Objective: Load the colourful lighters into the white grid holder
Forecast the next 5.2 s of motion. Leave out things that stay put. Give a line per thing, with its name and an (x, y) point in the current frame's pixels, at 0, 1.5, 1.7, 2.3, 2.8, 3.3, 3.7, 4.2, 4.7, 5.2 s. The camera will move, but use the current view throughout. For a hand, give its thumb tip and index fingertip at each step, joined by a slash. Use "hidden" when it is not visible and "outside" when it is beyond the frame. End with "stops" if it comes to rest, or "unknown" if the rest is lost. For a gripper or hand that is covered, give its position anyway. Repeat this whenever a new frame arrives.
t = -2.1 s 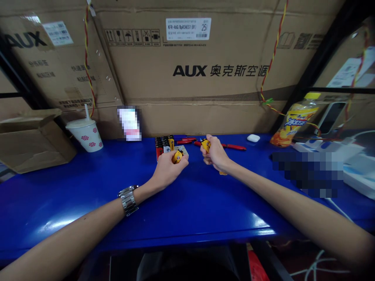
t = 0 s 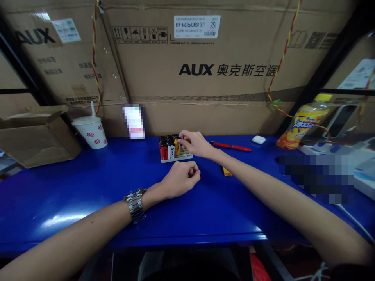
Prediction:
yellow lighter: (227, 171) (201, 141) (207, 143) (211, 147) (211, 145) (207, 145) (190, 144) (177, 151) stops
right hand: (179, 141)/(179, 142) (197, 144)/(198, 143) (203, 136)/(203, 145) (203, 135)/(212, 150) (199, 147)/(210, 150) (204, 135)/(202, 147) (189, 144)/(191, 144) (177, 149)/(180, 148) (198, 139)/(196, 135) (191, 144)/(190, 140)

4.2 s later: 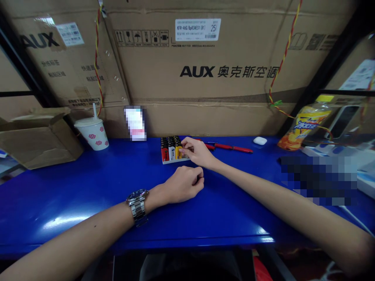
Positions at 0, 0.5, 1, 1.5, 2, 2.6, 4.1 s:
red lighter: hidden hidden hidden (208, 159) (201, 168) (194, 169) (188, 159)
red lighter: hidden hidden hidden (217, 162) (217, 172) (218, 143) (218, 147)
left hand: (201, 180)/(201, 184) (202, 181)/(202, 183) (202, 181)/(202, 183) (202, 180)/(201, 185) (204, 177)/(202, 164) (197, 172)/(194, 167) (195, 161)/(185, 166)
right hand: (179, 150)/(182, 149) (199, 141)/(197, 137) (193, 146)/(191, 142) (210, 165)/(205, 158) (216, 176)/(213, 166) (219, 145)/(219, 140) (203, 150)/(218, 153)

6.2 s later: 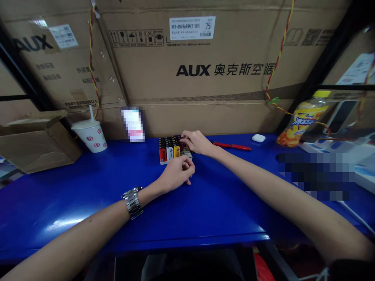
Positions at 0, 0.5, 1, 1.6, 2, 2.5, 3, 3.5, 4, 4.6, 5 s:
red lighter: hidden (190, 146) (201, 159) (196, 160) (193, 158) (191, 159) (189, 157) (189, 156) (190, 156) (189, 156) (185, 159)
red lighter: hidden hidden (219, 144) (219, 144) (218, 144) (210, 147) (207, 146) (208, 141) stops
left hand: (193, 170)/(194, 169) (193, 168)/(193, 169) (196, 166)/(197, 157) (195, 166)/(195, 163) (194, 164)/(192, 161) (192, 164)/(190, 161) (194, 158)/(188, 162) (194, 158)/(187, 163) (195, 158)/(189, 163) (195, 157)/(189, 163) (196, 154)/(184, 167)
right hand: (181, 139)/(181, 140) (190, 148)/(188, 144) (206, 163)/(200, 161) (223, 136)/(230, 144) (218, 147)/(221, 144) (208, 150)/(208, 146) (201, 150)/(202, 136) (209, 140)/(201, 134) (209, 138)/(205, 137) (207, 140)/(207, 138) (207, 142)/(203, 131)

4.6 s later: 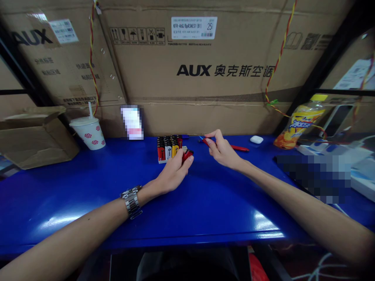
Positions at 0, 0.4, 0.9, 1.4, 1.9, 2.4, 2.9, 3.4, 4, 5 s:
red lighter: (187, 155) (183, 158) (184, 160) (188, 166) (189, 167) (189, 165) (190, 168) (191, 171) (192, 172) (183, 159)
red lighter: (207, 141) (207, 141) (207, 142) (198, 142) (181, 144) stops
left hand: (194, 156)/(187, 162) (194, 153)/(182, 166) (194, 161)/(183, 167) (196, 169)/(184, 171) (194, 171)/(183, 171) (194, 169)/(185, 171) (193, 172)/(187, 173) (194, 174)/(189, 175) (195, 176)/(187, 176) (188, 160)/(183, 164)
right hand: (206, 140)/(206, 138) (205, 142)/(202, 131) (204, 143)/(202, 133) (192, 139)/(193, 137) (186, 141)/(184, 138) (189, 145)/(184, 140) (194, 162)/(184, 158) (184, 160)/(180, 160) (183, 145)/(180, 143) (191, 147)/(182, 137)

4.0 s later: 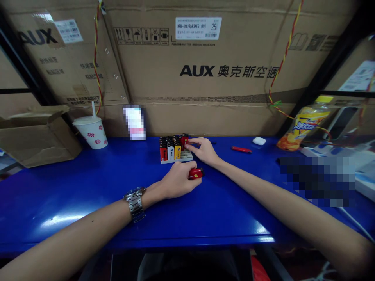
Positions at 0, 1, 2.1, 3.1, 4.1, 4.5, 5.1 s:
red lighter: (196, 173) (187, 159) (185, 149) hidden (202, 151) stops
red lighter: (241, 149) (241, 149) (241, 149) (238, 147) (227, 142) (216, 174) (210, 157)
white grid holder: (176, 156) (176, 156) (176, 156) (178, 153) (191, 157) stops
left hand: (198, 177)/(190, 177) (192, 161)/(186, 165) (200, 177)/(197, 180) (190, 158)/(197, 141) (167, 141)/(170, 142) (167, 147)/(168, 146) (163, 155)/(156, 154)
right hand: (186, 145)/(183, 143) (194, 147)/(184, 137) (187, 146)/(185, 143) (240, 149)/(241, 148) (225, 141)/(225, 142) (208, 170)/(204, 175) (201, 152)/(200, 155)

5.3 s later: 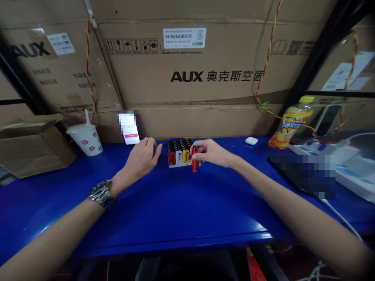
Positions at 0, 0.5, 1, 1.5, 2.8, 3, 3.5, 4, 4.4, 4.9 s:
red lighter: (195, 159) (183, 160) (170, 153) (158, 157) (152, 156) (152, 156) (166, 162) (173, 161) (170, 160) (198, 152)
left hand: (161, 147)/(157, 149) (177, 157)/(179, 146) (167, 154)/(171, 138) (165, 152)/(166, 148) (161, 149)/(159, 150) (162, 150)/(160, 149) (172, 161)/(170, 160) (174, 163)/(180, 158) (176, 162)/(173, 155) (156, 150)/(148, 155)
right hand: (188, 158)/(191, 156) (178, 154)/(182, 157) (183, 152)/(187, 164) (190, 163)/(196, 167) (191, 164)/(199, 168) (190, 165)/(198, 168) (174, 160)/(174, 169) (175, 153)/(175, 154) (177, 151)/(180, 147) (199, 152)/(203, 142)

